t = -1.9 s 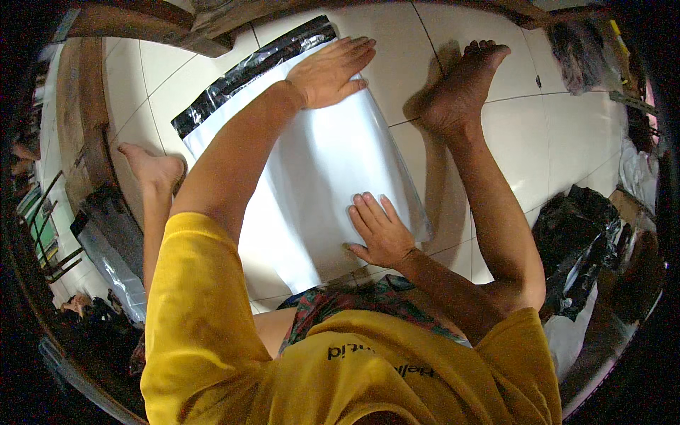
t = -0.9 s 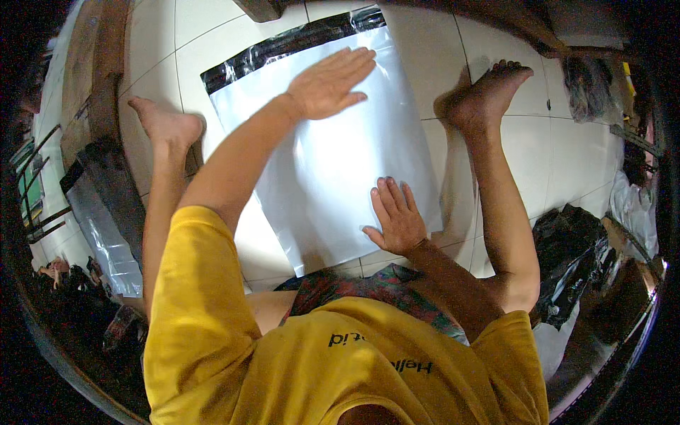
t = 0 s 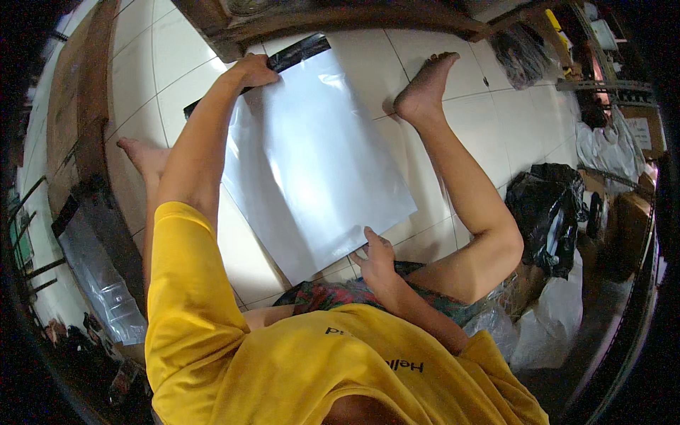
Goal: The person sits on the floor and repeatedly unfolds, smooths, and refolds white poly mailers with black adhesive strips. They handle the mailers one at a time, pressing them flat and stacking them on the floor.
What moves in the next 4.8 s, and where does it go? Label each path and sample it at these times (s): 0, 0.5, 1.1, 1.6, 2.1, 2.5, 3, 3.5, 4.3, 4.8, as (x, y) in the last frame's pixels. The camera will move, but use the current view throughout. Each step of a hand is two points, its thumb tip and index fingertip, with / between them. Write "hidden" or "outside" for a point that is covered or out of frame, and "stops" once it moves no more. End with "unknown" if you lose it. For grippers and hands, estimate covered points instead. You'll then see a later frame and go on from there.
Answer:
stack of white poly mailers with black strips: (308, 159) (312, 161) (314, 173) (292, 183) (285, 190) (301, 188) stops
left hand: (275, 82)/(264, 65) (271, 78)/(263, 70) (214, 197)/(209, 192) (220, 197)/(215, 190) (229, 199)/(229, 198) (247, 203)/(246, 200) (253, 205)/(250, 201) (278, 162)/(260, 146) (303, 107)/(300, 96) (316, 105)/(306, 95)
right hand: (367, 229)/(367, 232) (350, 234)/(356, 227) (390, 145)/(397, 131) (353, 161)/(362, 133) (350, 174)/(366, 152) (364, 156)/(380, 130) (320, 129)/(325, 84) (324, 123)/(325, 78) (325, 125)/(313, 86) (320, 120)/(318, 87)

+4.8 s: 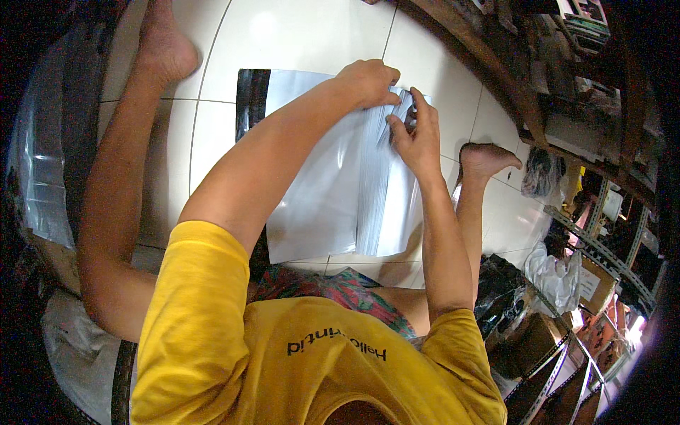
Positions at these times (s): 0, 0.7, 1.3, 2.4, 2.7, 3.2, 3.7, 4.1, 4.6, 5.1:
left hand: (396, 102)/(390, 84) (393, 108)/(393, 96) (395, 108)/(391, 96) (399, 102)/(381, 86) (385, 97)/(379, 83) (382, 87)/(375, 85) (380, 86)/(383, 78) (383, 101)/(389, 86) (382, 96)/(381, 88) (374, 101)/(376, 93)
right hand: (392, 118)/(413, 90) (401, 118)/(413, 91) (407, 106)/(413, 96) (403, 107)/(402, 93) (400, 110)/(396, 94) (396, 107)/(395, 95) (379, 107)/(393, 95) (376, 111)/(398, 92) (378, 112)/(398, 93) (379, 114)/(403, 90)

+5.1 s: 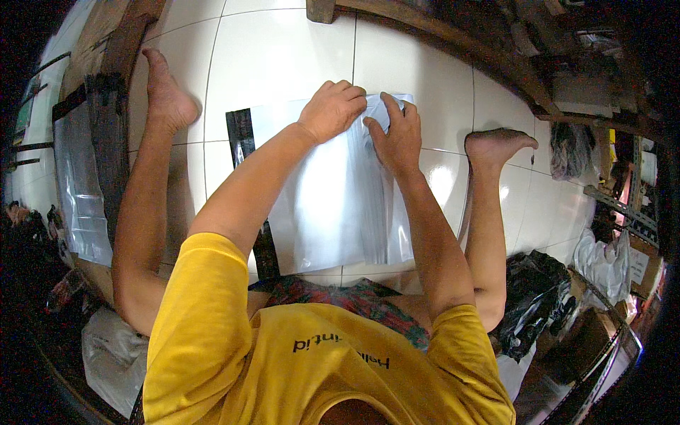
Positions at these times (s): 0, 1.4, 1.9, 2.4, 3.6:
stack of white poly mailers with black strips: (327, 183) (331, 178) (334, 174) (311, 187) (301, 174)
left hand: (360, 112)/(361, 104) (268, 188)/(245, 184) (276, 181)/(269, 179) (285, 197)/(289, 195) (304, 196)/(278, 179)
right hand: (367, 123)/(385, 94) (407, 150)/(432, 137) (391, 168)/(409, 155) (315, 200)/(321, 168) (330, 191)/(356, 153)

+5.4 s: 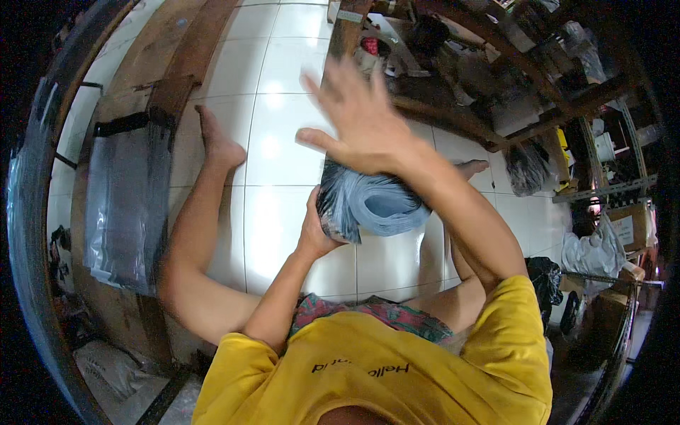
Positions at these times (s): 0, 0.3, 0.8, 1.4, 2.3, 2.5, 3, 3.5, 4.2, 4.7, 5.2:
stack of white poly mailers with black strips: (370, 202) (376, 187) (381, 194) (355, 198) (352, 194) (345, 204) (331, 217) (341, 180) (382, 240) (393, 224) (386, 229)
left hand: (352, 246)/(323, 193) (351, 237)/(317, 183) (354, 234)/(323, 186) (354, 236)/(323, 195) (352, 236)/(344, 206) (353, 242)/(342, 210) (349, 235)/(342, 218) (340, 219)/(326, 203) (353, 240)/(378, 231) (353, 238)/(373, 223) (348, 234)/(378, 219)
right hand: (296, 133)/(311, 52) (326, 107)/(346, 27) (340, 137)/(349, 70) (325, 228)/(328, 108) (358, 200)/(374, 98) (363, 175)/(384, 86) (352, 180)/(365, 93) (360, 216)/(369, 184) (381, 151)/(398, 132) (328, 240)/(336, 143) (373, 203)/(392, 107)

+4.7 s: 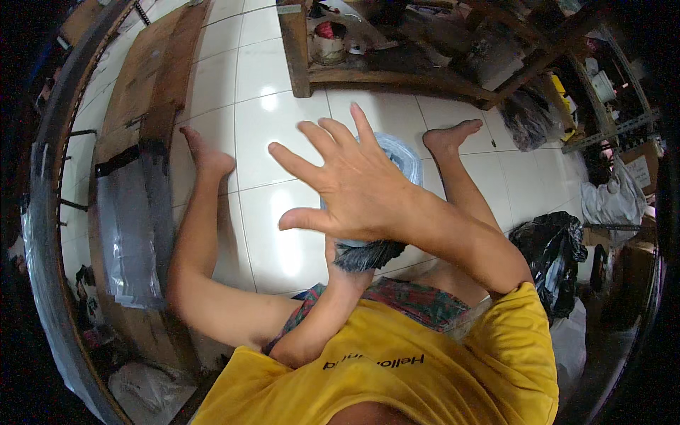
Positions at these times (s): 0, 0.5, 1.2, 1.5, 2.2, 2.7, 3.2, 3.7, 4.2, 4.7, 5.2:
stack of white poly mailers with black strips: (377, 202) (370, 208) (365, 202) (376, 206) (329, 199) (330, 200) (342, 198) (356, 195) (352, 195) (355, 198) (353, 201)
left hand: (337, 223)/(357, 205) (331, 220)/(361, 199) (328, 226)/(366, 209) (344, 224)/(367, 216) (312, 196)/(311, 194) (312, 207)/(315, 207) (327, 202)/(328, 199) (329, 204)/(328, 198) (314, 205)/(312, 200) (297, 208)/(295, 205) (282, 212)/(280, 209)
right hand: (282, 228)/(274, 133) (321, 183)/(321, 84) (300, 217)/(284, 116) (327, 164)/(351, 134) (346, 237)/(363, 200) (316, 215)/(329, 173) (324, 199)/(333, 155) (375, 183)/(399, 148) (375, 197)/(368, 182) (397, 201)/(392, 176) (426, 159)/(436, 155)

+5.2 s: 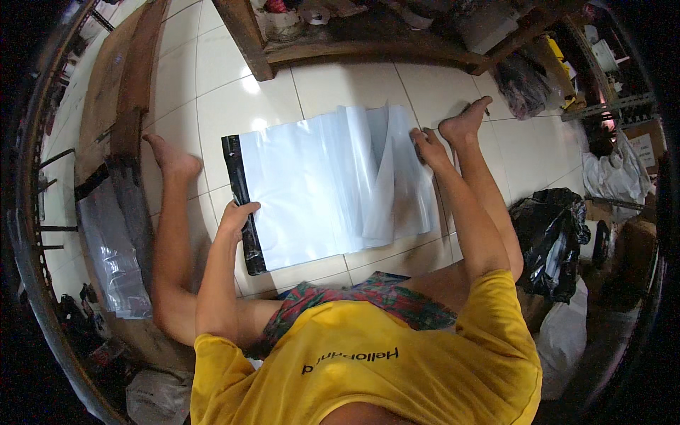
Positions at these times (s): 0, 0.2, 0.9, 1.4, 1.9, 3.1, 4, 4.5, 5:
stack of white poly mailers with black strips: (335, 186) (324, 189) (326, 189) (324, 188) (327, 187) (325, 184) (322, 188) (317, 186) (312, 187)
left hand: (260, 204)/(258, 200) (252, 203)/(248, 203) (254, 204)/(251, 201) (243, 196)/(247, 198) (242, 196)/(242, 198) (245, 196)/(234, 194) (395, 248)/(404, 229) (411, 239)/(417, 219) (319, 251)/(328, 229)
right hand: (416, 134)/(428, 129) (357, 141)/(361, 120) (387, 186)/(392, 175) (401, 163)/(416, 163) (407, 161)/(414, 163) (408, 171)/(415, 154) (358, 112)/(364, 112) (363, 114)/(366, 112) (306, 117)/(309, 112)

